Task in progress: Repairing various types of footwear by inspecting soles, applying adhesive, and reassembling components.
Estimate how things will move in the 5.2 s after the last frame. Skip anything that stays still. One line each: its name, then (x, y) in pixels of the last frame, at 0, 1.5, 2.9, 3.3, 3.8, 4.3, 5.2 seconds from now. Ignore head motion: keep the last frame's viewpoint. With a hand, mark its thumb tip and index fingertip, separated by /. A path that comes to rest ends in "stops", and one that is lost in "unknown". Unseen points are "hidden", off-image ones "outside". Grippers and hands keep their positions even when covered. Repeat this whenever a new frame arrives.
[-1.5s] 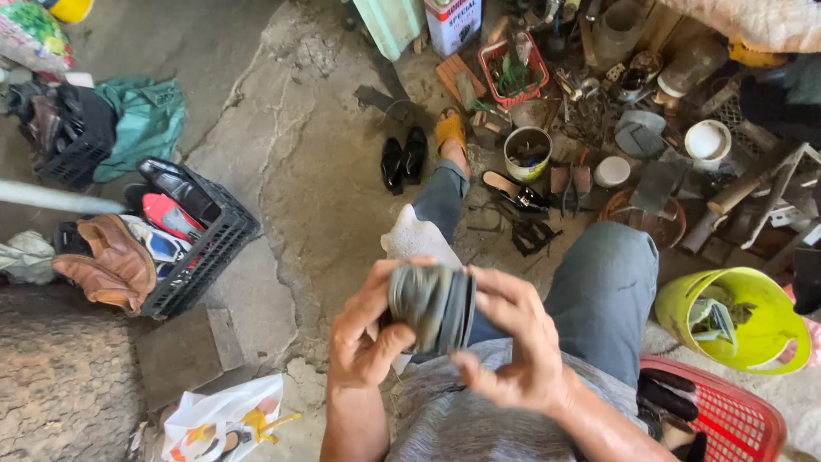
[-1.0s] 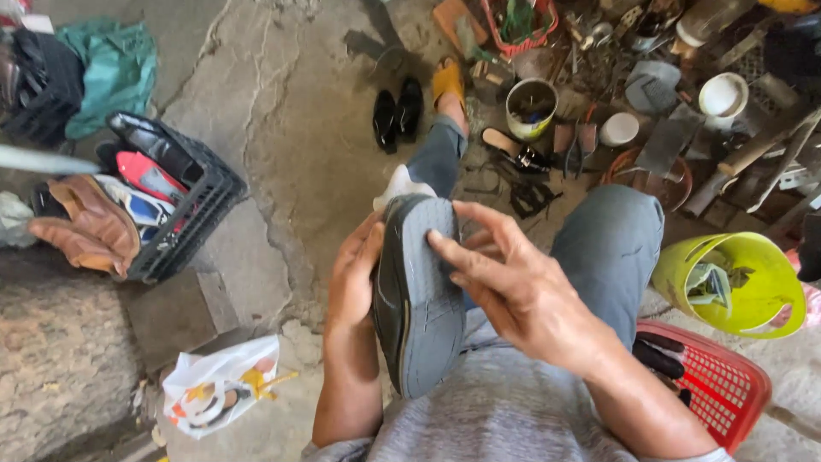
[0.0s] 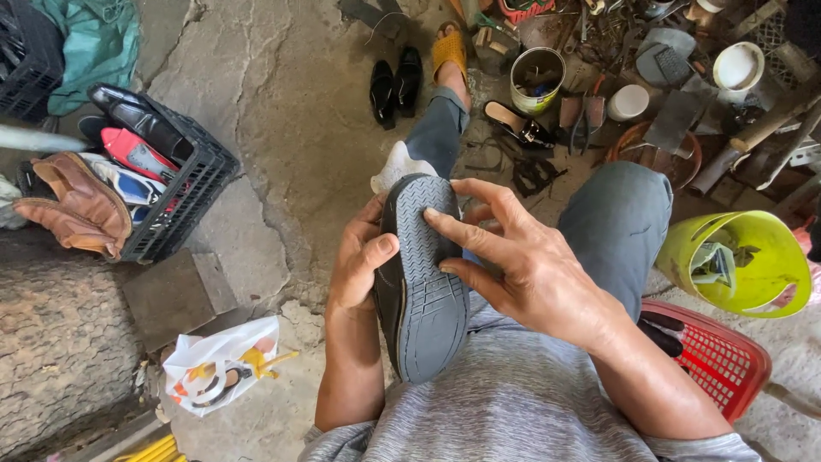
dark leather loafer: (421, 285) (441, 237) (516, 279) (489, 286) (467, 280) (443, 289) (436, 279)
black treaded rubber sole pad: (427, 231) (466, 212) (529, 245) (509, 250) (503, 240) (486, 253) (482, 229)
left hand: (395, 237)/(413, 194) (479, 284)/(445, 240) (472, 292)/(482, 234) (441, 271)/(464, 234) (439, 271)/(450, 228) (434, 252)/(442, 251) (428, 232)/(436, 221)
right hand: (449, 266)/(432, 213) (501, 282)/(493, 228) (571, 292)/(551, 238) (530, 311)/(513, 241) (541, 315)/(507, 221) (508, 300)/(497, 243) (490, 277)/(493, 221)

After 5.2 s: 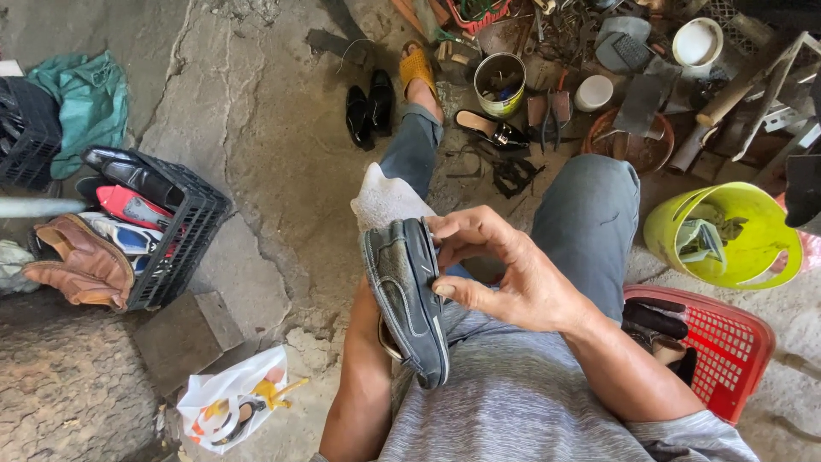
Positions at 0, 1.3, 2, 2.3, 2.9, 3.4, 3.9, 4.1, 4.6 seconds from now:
dark leather loafer: (405, 298) (419, 321) (425, 319) (422, 313) (406, 281) (404, 287) (340, 286) (298, 268) (348, 269)
black treaded rubber sole pad: (430, 248) (434, 285) (443, 283) (446, 281) (418, 241) (416, 243) (403, 238) (449, 218) (477, 225)
left hand: (400, 251)/(408, 239) (384, 294)/(392, 267) (404, 306)/(407, 275) (377, 304)/(400, 274) (403, 262)/(401, 241) (414, 262)/(412, 237) (332, 261)/(326, 242) (284, 257)/(270, 258) (336, 264)/(331, 265)
right hand: (442, 292)/(439, 238) (481, 315)/(455, 287) (478, 366)/(485, 297) (488, 337)/(494, 288) (459, 271)/(433, 235) (431, 283)/(414, 232) (409, 274)/(411, 206) (451, 234)/(458, 193) (476, 232)/(487, 212)

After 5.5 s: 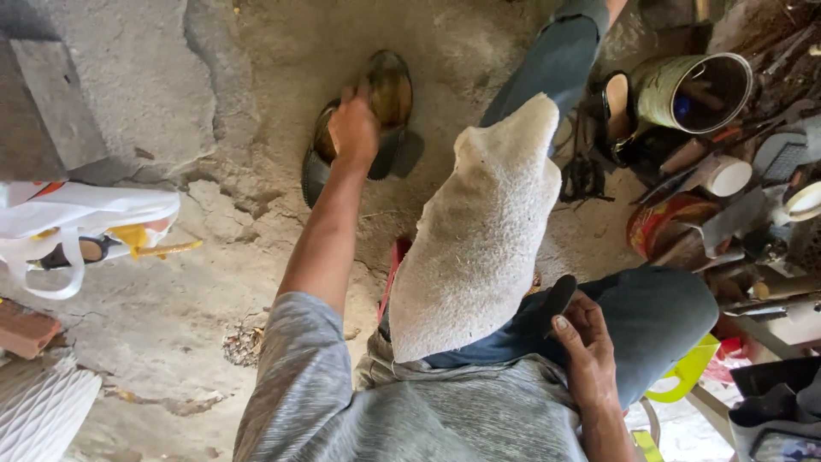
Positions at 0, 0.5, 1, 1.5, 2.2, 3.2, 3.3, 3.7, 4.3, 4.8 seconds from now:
black treaded rubber sole pad: (557, 303) (560, 297) (561, 301) (569, 296) (568, 298) outside outside outside outside outside
black treaded rubber sole pad: (407, 154) (407, 154) hidden hidden hidden (511, 395) (521, 403) hidden hidden hidden
left hand: (362, 115)/(365, 77) (420, 174)/(425, 136) (407, 175)/(417, 147) (415, 165)/(407, 146) (393, 163)/(389, 169) outside outside outside outside outside
right hand: (558, 321)/(566, 292) (559, 314)/(568, 287) (567, 315)/(572, 287) (572, 312)/(571, 286) (566, 315)/(578, 285) outside outside outside outside outside

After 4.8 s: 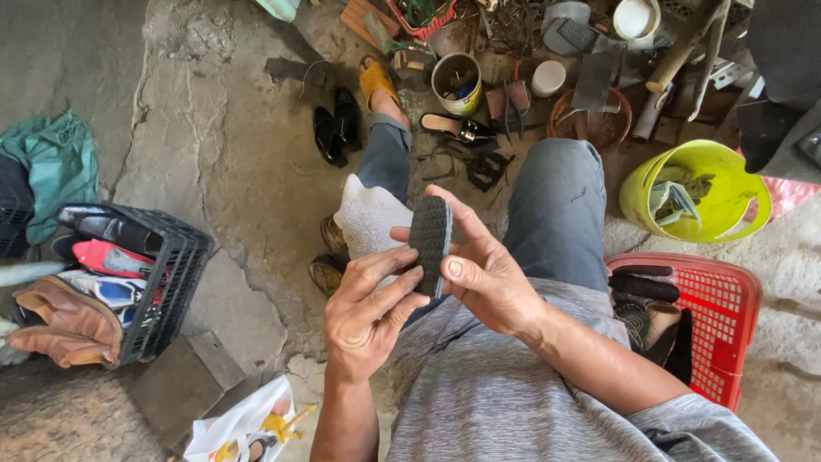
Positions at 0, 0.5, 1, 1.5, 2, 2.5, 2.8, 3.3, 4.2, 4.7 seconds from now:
black treaded rubber sole pad: (430, 244) (436, 234) (408, 232) (418, 255) (418, 258) (420, 254) (426, 251) (427, 257) (430, 268) (436, 238)
left hand: (425, 297)/(421, 271) (414, 291)/(419, 261) (405, 267)/(408, 261) (402, 285)/(402, 271) (397, 290)/(378, 259) (398, 289)/(380, 259) (405, 289)/(387, 259) (407, 296)/(389, 267) (411, 304)/(391, 275) (450, 301)/(394, 251)
right hand: (446, 265)/(431, 193) (436, 277)/(455, 179) (450, 252)/(452, 191) (456, 257)/(440, 238) (458, 252)/(439, 240) (460, 247)/(441, 236) (454, 257)/(445, 231) (451, 259)/(442, 217) (454, 267)/(442, 229) (462, 225)/(451, 190)

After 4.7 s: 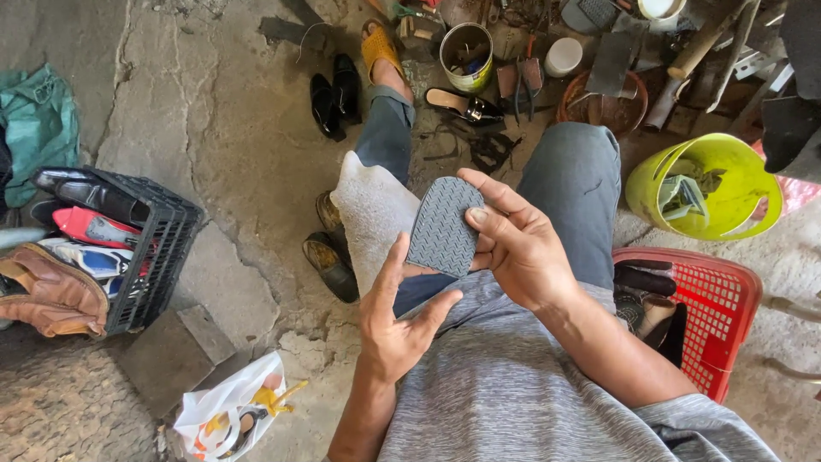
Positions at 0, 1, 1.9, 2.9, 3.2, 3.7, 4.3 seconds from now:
black treaded rubber sole pad: (445, 226) (434, 252) (376, 233) (419, 240) (430, 234) (332, 216) (325, 250)
left hand: (457, 294)/(401, 240) (403, 278)/(389, 255) (361, 261)/(360, 246) (420, 250)/(411, 242) (425, 252)/(409, 232) (319, 249)/(332, 251) (325, 257)/(328, 264)
right hand: (473, 214)/(462, 174) (459, 256)/(457, 213) (438, 257)/(438, 186) (411, 256)/(423, 181) (424, 239)/(426, 192) (419, 233)/(431, 170) (524, 193)/(550, 152)

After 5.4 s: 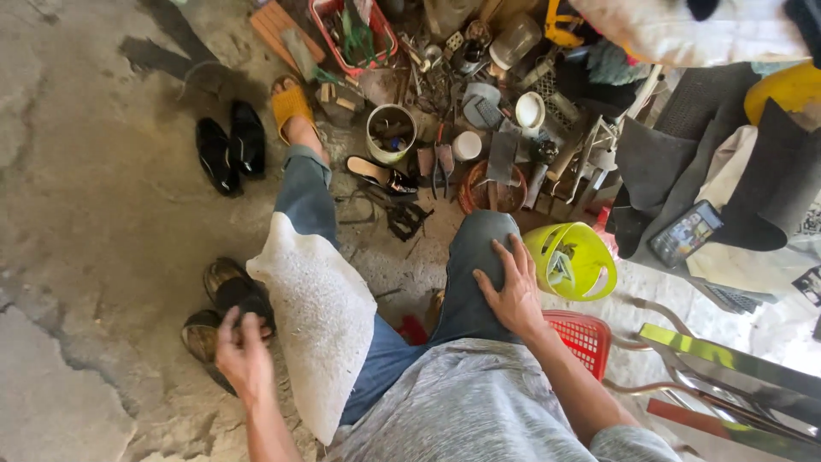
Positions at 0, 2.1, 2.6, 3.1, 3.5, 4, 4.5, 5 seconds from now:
wooden-handled knife: hidden (468, 247) (441, 339) (444, 302) (440, 211) (422, 175) (408, 153) (408, 142)
left hand: (248, 318)/(235, 307) (377, 302)/(364, 278) (419, 334)/(416, 312) (384, 317)/(376, 307) (360, 308)/(319, 285) (349, 303)/(313, 279) (343, 299)/(310, 276) (341, 286)/(310, 267)
right hand: (477, 272)/(494, 242) (510, 273)/(513, 260) (470, 364)/(471, 344) (465, 329)/(461, 318) (458, 231)/(452, 233) (430, 186)/(428, 188) (412, 159)/(412, 165) (412, 143)/(412, 144)

